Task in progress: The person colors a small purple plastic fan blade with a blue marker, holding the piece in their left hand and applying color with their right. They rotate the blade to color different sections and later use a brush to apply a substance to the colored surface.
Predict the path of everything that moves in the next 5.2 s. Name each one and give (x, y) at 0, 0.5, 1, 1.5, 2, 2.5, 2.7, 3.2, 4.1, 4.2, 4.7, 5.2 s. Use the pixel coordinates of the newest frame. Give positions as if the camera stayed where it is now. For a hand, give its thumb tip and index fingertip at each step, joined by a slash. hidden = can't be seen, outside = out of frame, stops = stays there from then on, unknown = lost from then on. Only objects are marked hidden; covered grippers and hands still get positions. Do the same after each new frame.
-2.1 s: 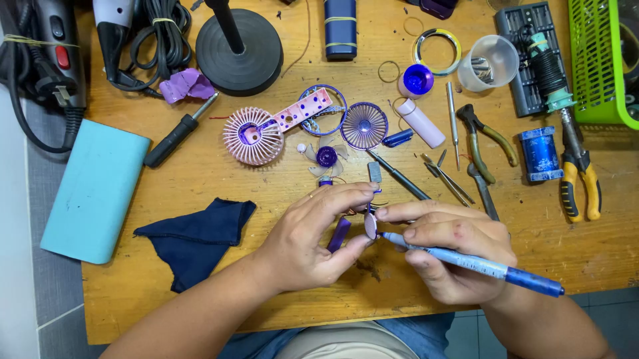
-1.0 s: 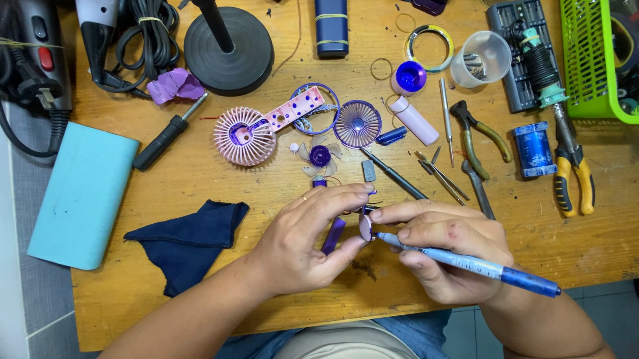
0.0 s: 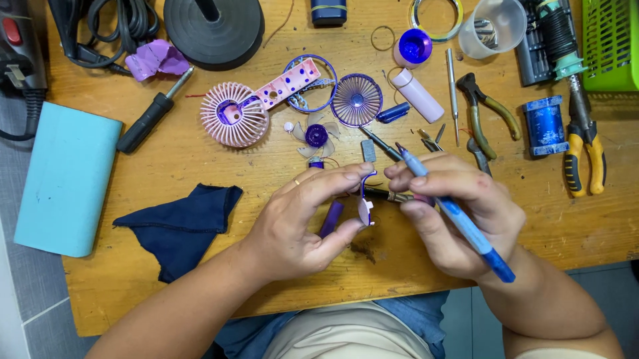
small curved purple plastic piece: (364, 204) (372, 215) (375, 200) (370, 198) (366, 199) (359, 190) (359, 190) (360, 193) stops
blue marker: (457, 214) (449, 192) (459, 189) (455, 190) (452, 195) (479, 242) (471, 238) (461, 250) (456, 250) (454, 251) (460, 248) (461, 247)
left hand: (363, 222)/(353, 178) (369, 225)/(369, 187) (376, 248)/(365, 167) (374, 229)/(366, 178) (369, 220)/(365, 178) (360, 207)/(359, 173) (361, 207)/(358, 173) (357, 204)/(360, 176) stops
right hand: (412, 203)/(418, 185) (391, 190)/(412, 168) (399, 184)/(431, 165) (399, 182)/(432, 170) (398, 184)/(431, 174) (444, 235)/(433, 205) (427, 233)/(430, 210) (401, 236)/(402, 213) (395, 229)/(399, 212) (392, 229)/(397, 213) (396, 228)/(400, 211) (397, 229)/(402, 211)

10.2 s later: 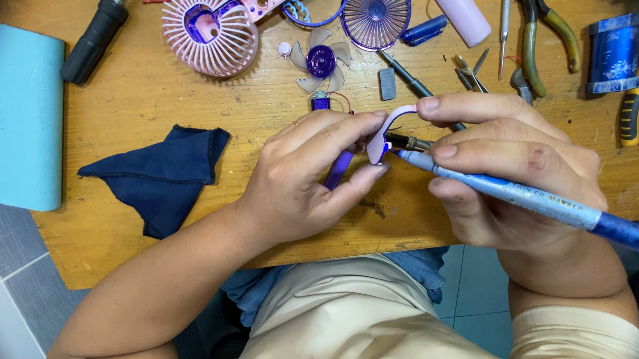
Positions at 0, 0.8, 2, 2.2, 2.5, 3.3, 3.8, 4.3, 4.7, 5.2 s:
blue marker: (524, 197) (519, 200) (521, 204) (518, 204) (520, 210) (516, 211) (518, 212) (515, 213) (513, 214) (516, 207)
right hand: (437, 181)/(445, 157) (432, 185)/(439, 158) (433, 185)/(440, 163) (432, 187)/(440, 162) (433, 192)/(438, 166) (433, 193)/(436, 169) (436, 194)/(438, 170) (429, 191)/(436, 167) (428, 191)/(433, 167) (431, 187)/(436, 162)

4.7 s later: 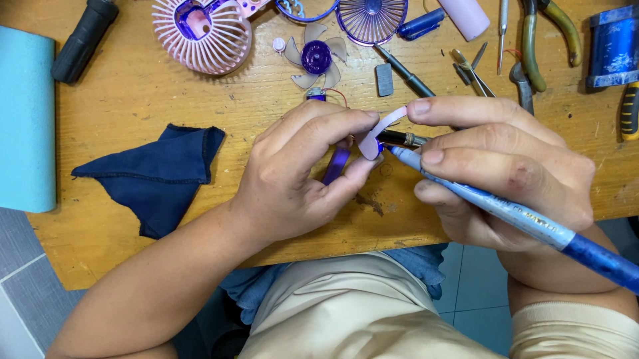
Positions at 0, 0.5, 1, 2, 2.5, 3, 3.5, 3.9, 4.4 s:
blue marker: (511, 212) (514, 205) (520, 201) (520, 197) (516, 201) (520, 199) (517, 200) (513, 203) (512, 204)
left hand: (370, 151)/(369, 118) (375, 156)/(371, 121) stops
right hand: (425, 189)/(430, 164) (428, 186)/(434, 160) (435, 183)/(437, 159) (434, 185)/(437, 159) (430, 188)/(433, 161) (434, 180)/(442, 157) (433, 181)/(440, 159) (429, 184)/(435, 162) (427, 189)/(432, 163)

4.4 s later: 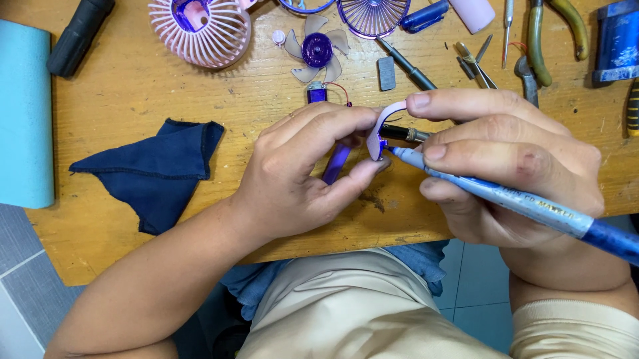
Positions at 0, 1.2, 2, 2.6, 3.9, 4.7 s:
small curved purple plastic piece: (375, 136) (353, 135) (384, 155) (385, 137) (376, 136) (373, 130)
blue marker: (517, 201) (446, 126) (463, 141) (576, 169) (552, 178) (458, 136)
left hand: (377, 155)/(377, 116) (327, 161)/(298, 95) (360, 160)/(361, 125) (379, 151)/(385, 111) (373, 156)/(376, 112) (376, 169)/(378, 112)
right hand: (430, 185)/(435, 159) (417, 107)/(408, 88) (424, 116)/(420, 95) (498, 170)/(483, 134) (464, 175)/(456, 146) (409, 129)/(429, 92)

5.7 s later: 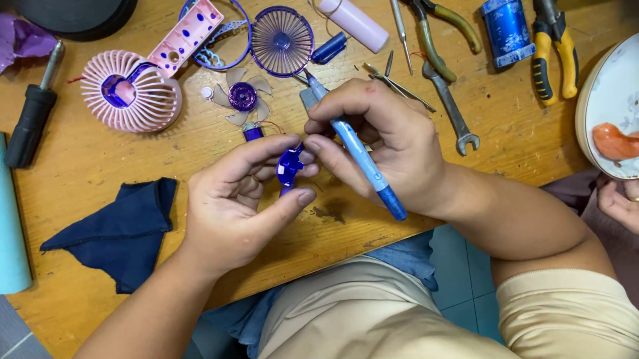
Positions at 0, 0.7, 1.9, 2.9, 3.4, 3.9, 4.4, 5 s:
small curved purple plastic piece: (290, 166) (304, 169) (262, 156) (276, 157) (298, 159) (291, 158) (293, 167) (283, 159)
blue marker: (355, 148) (364, 147) (353, 119) (389, 127) (419, 147) (401, 157) (411, 161) (408, 171)
left hand: (310, 200)/(296, 141) (315, 200)/(302, 145) (281, 174)/(256, 136) (293, 177)/(269, 139) (315, 179)/(289, 140) (305, 173)/(283, 141) (306, 175)/(273, 133) (297, 167)/(276, 147)
right hand: (308, 141)/(316, 113) (319, 141)/(335, 112) (323, 110)/(317, 73) (338, 139)/(326, 107) (369, 164)/(368, 141) (350, 169)/(354, 149) (346, 179)/(341, 154) (342, 182)/(335, 159)

